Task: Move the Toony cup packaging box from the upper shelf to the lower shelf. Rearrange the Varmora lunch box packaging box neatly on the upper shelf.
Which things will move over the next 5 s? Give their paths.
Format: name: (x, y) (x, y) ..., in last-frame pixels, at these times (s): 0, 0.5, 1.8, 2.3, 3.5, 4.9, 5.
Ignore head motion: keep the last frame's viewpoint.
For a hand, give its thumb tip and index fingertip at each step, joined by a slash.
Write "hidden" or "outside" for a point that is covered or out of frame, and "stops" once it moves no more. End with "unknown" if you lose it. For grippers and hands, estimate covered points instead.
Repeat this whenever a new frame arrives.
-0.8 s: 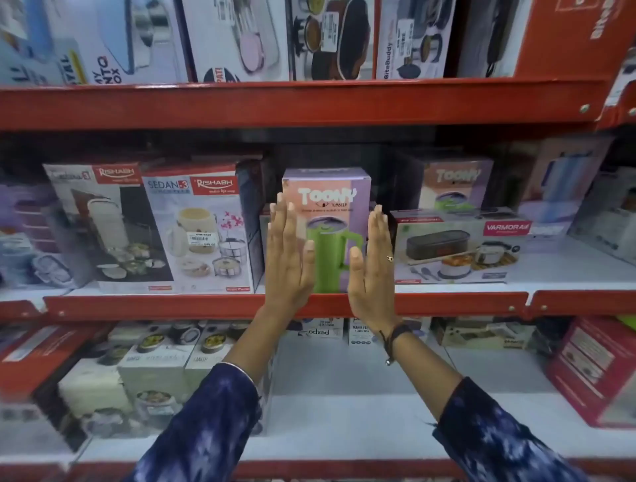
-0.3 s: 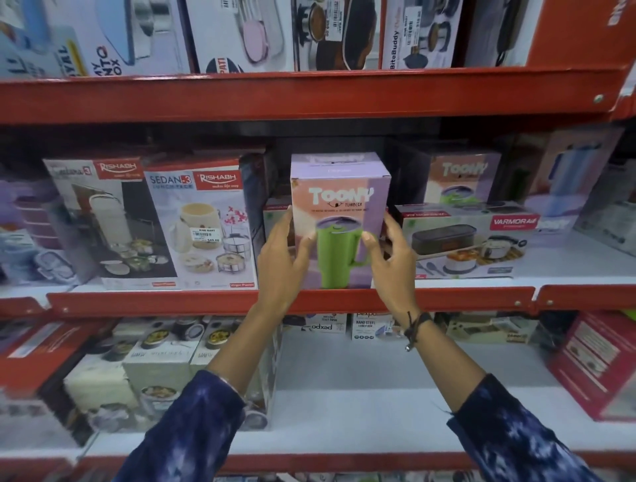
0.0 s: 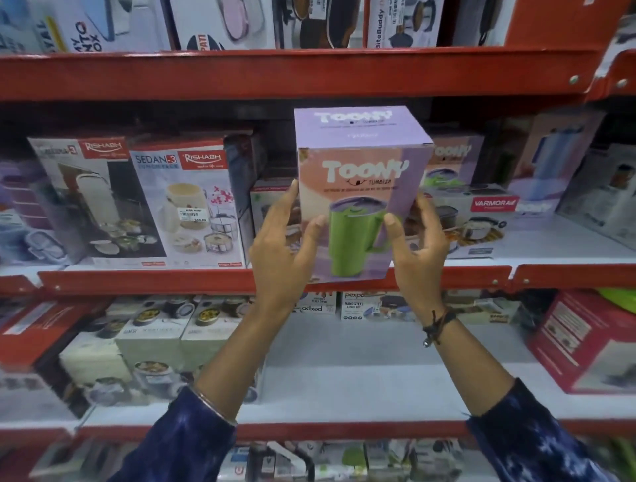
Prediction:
purple Toony green tumbler box: (358, 199) (402, 333) (384, 363) stops
Varmora lunch box carton: (469, 226) (469, 226) (453, 224) (466, 215) (366, 244) (313, 233) (313, 233)
left hand: (319, 214)/(295, 184) (374, 350)/(355, 315) (397, 236)/(379, 220) (401, 227)/(386, 206) (302, 269)/(276, 240) (338, 316)/(335, 296) (349, 336)/(343, 313)
right hand: (388, 214)/(409, 185) (427, 349)/(439, 322) (494, 228)/(516, 213) (527, 226)/(533, 213) (430, 256)/(451, 232) (404, 307)/(415, 289) (420, 329)/(426, 313)

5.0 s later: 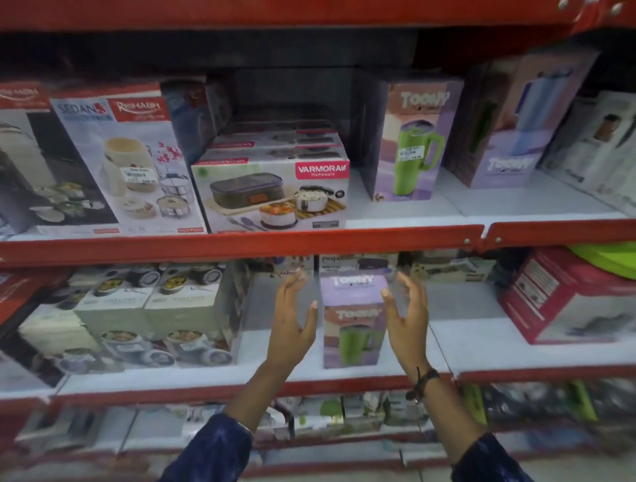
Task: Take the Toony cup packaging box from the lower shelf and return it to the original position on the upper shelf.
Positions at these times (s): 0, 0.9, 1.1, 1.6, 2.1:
purple Toony green tumbler box: (354, 322) (370, 314) (364, 295) (361, 294) (449, 143)
left hand: (315, 300)/(309, 277) (331, 335)/(329, 313) (318, 301)/(317, 280) (317, 281)/(315, 265) (389, 185)/(376, 144)
right hand: (386, 291)/(394, 275) (405, 331)/(403, 308) (406, 296)/(404, 273) (406, 285)/(404, 257) (470, 180)/(503, 135)

